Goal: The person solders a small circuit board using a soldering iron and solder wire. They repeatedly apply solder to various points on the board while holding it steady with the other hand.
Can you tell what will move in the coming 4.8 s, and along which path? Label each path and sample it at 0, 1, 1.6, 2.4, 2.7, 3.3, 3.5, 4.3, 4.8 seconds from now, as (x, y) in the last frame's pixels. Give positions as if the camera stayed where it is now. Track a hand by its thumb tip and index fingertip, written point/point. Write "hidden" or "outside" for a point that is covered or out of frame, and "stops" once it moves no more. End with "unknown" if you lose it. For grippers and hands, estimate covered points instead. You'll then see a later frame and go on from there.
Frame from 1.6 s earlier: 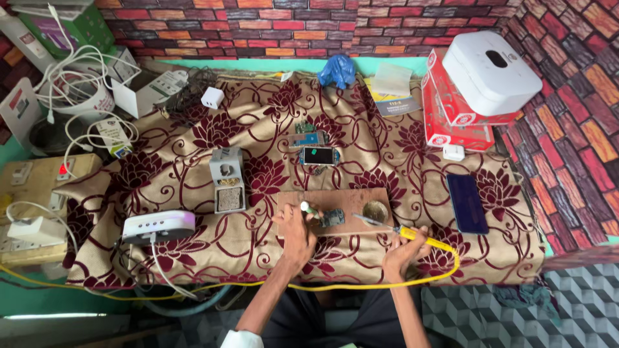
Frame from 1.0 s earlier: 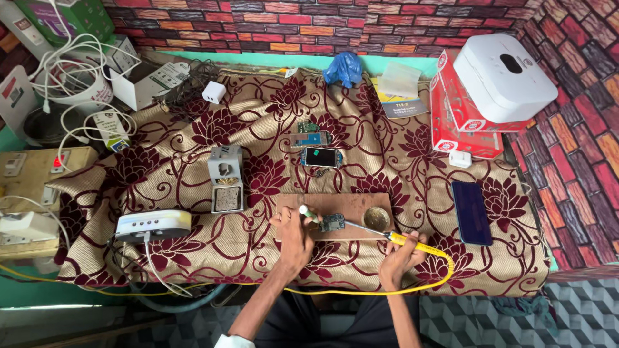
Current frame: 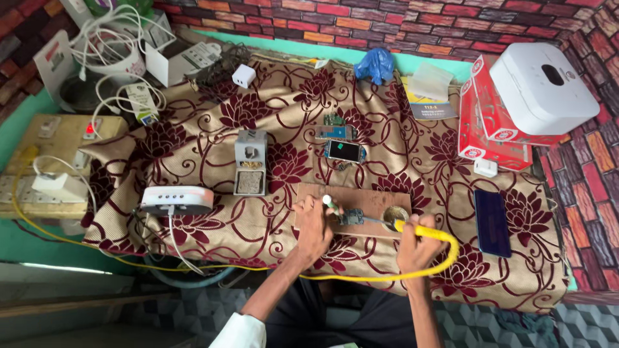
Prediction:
yellow soldering iron: (400, 226) (391, 240) (385, 271) (399, 262) (391, 257) (396, 262) (397, 252) (404, 238) (416, 242)
left hand: (324, 217)/(335, 207) (327, 216)/(337, 204) (327, 220)/(338, 208) (325, 223)/(337, 214) (328, 230)/(342, 216) (324, 225)/(334, 212) (324, 226)/(333, 212) (326, 224)/(338, 212) (326, 229)/(337, 213)
right hand: (412, 221)/(416, 235) (387, 233)/(395, 244) (383, 290)/(386, 269) (406, 267)/(409, 263) (397, 257)/(399, 260) (409, 263)/(404, 263) (414, 251)/(405, 252) (413, 230)/(411, 240) (432, 243)/(427, 245)

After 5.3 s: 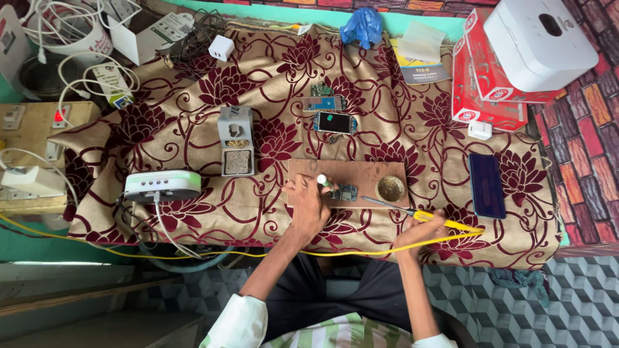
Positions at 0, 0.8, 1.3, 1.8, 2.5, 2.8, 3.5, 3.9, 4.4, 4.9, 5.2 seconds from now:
yellow soldering iron: (421, 215) (415, 220) (430, 227) (475, 227) (405, 249) (401, 238) (400, 231) (400, 231) (431, 248) (436, 249) (433, 234)
right hand: (442, 215)/(431, 210) (435, 218)/(421, 222) (454, 228)/(439, 229) (486, 243)/(480, 238) (406, 254)/(416, 252) (405, 244)/(412, 242) (402, 236)/(407, 239) (402, 238)/(409, 235) (437, 266)/(442, 257) (455, 258)/(436, 261) (450, 236)/(433, 244)

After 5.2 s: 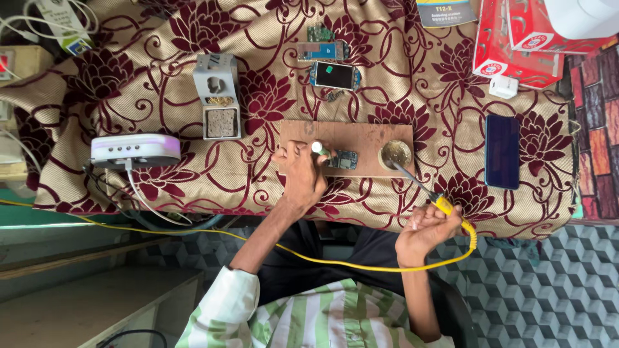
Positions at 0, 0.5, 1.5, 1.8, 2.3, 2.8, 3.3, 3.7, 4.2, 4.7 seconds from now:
yellow soldering iron: (443, 204) (417, 191) (412, 190) (412, 189) (413, 187) (409, 180) (387, 159) (380, 142) (379, 147) (395, 155)
right hand: (463, 208)/(442, 215) (440, 195)/(423, 200) (434, 193)/(420, 194) (434, 192)/(419, 194) (435, 189)/(427, 189) (434, 177)/(421, 187) (399, 148)/(400, 171) (377, 136)/(389, 138) (376, 141)/(387, 141) (393, 153)/(404, 148)

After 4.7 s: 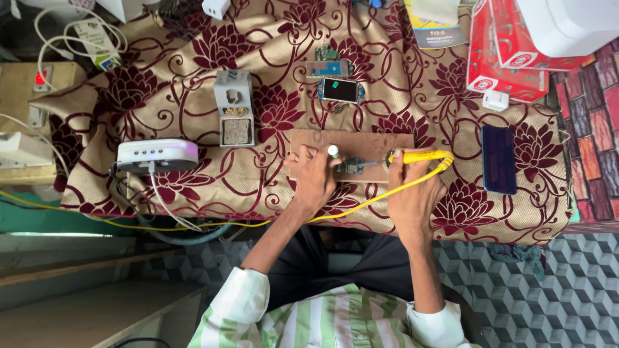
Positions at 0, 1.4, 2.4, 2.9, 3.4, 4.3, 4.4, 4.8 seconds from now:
yellow soldering iron: (399, 159) (430, 190) (420, 184) (418, 185) (403, 172) (410, 190) (412, 191) (435, 197)
green screwdriver with white cap: (336, 154) (333, 154) (333, 153) (330, 153) (330, 153) (326, 154) stops
left hand: (329, 164)/(335, 152) (326, 170)/(331, 151) (326, 170)/(331, 154) (324, 170)/(327, 156) (322, 171)/(328, 152) (321, 175)/(322, 157) stops
right hand: (397, 156)/(406, 153) (447, 191)/(439, 189) (434, 183)/(430, 186) (431, 179)/(429, 186) (410, 166)/(414, 169) (422, 181)/(423, 197) (425, 184)/(426, 198) (454, 189)/(445, 199)

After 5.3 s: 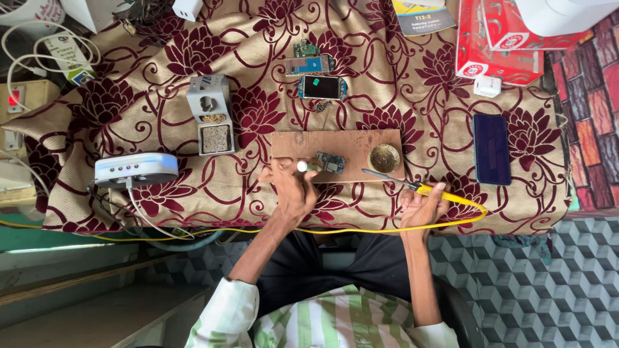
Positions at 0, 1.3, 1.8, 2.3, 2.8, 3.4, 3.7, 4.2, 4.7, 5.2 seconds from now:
green screwdriver with white cap: (309, 167) (297, 147) (319, 163) (318, 168) (315, 166) (312, 165) (309, 164) (296, 163) (299, 161) (303, 158)
small blue-green circuit board: (331, 162) (341, 168) (347, 171) (342, 164) (341, 166) (338, 172) (337, 170) stops
left hand: (308, 168)/(314, 162) (300, 163)/(295, 158) (314, 169)/(325, 163) (309, 174)/(322, 164) (306, 172)/(319, 163) (311, 169)/(311, 162) (304, 173)/(306, 158) (297, 165)/(301, 159) (295, 172)/(298, 157) (298, 169)/(304, 155)

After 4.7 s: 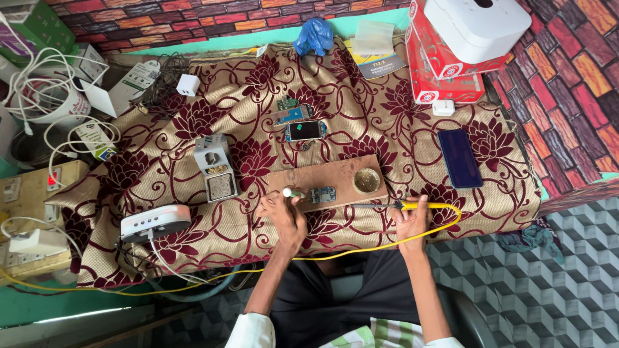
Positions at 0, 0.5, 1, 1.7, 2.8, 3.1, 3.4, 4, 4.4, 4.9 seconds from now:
yellow soldering iron: (407, 205) (406, 204) (392, 206) (387, 204) (370, 196) (375, 201) (376, 204) (392, 204) (389, 206) (386, 208)
green screwdriver with white cap: (293, 193) (295, 190) (300, 190) stops
left hand: (291, 204)/(291, 189) (293, 200)/(295, 186) (299, 198)/(303, 188) stops
right hand: (427, 198)/(411, 202) (426, 196)/(410, 202) (405, 201)/(402, 201) (400, 199)/(394, 203) (373, 183)/(376, 199) (380, 187)/(384, 204) (383, 193)/(384, 207) (406, 198)/(403, 199) (404, 200)/(400, 202) (399, 200)/(396, 205)

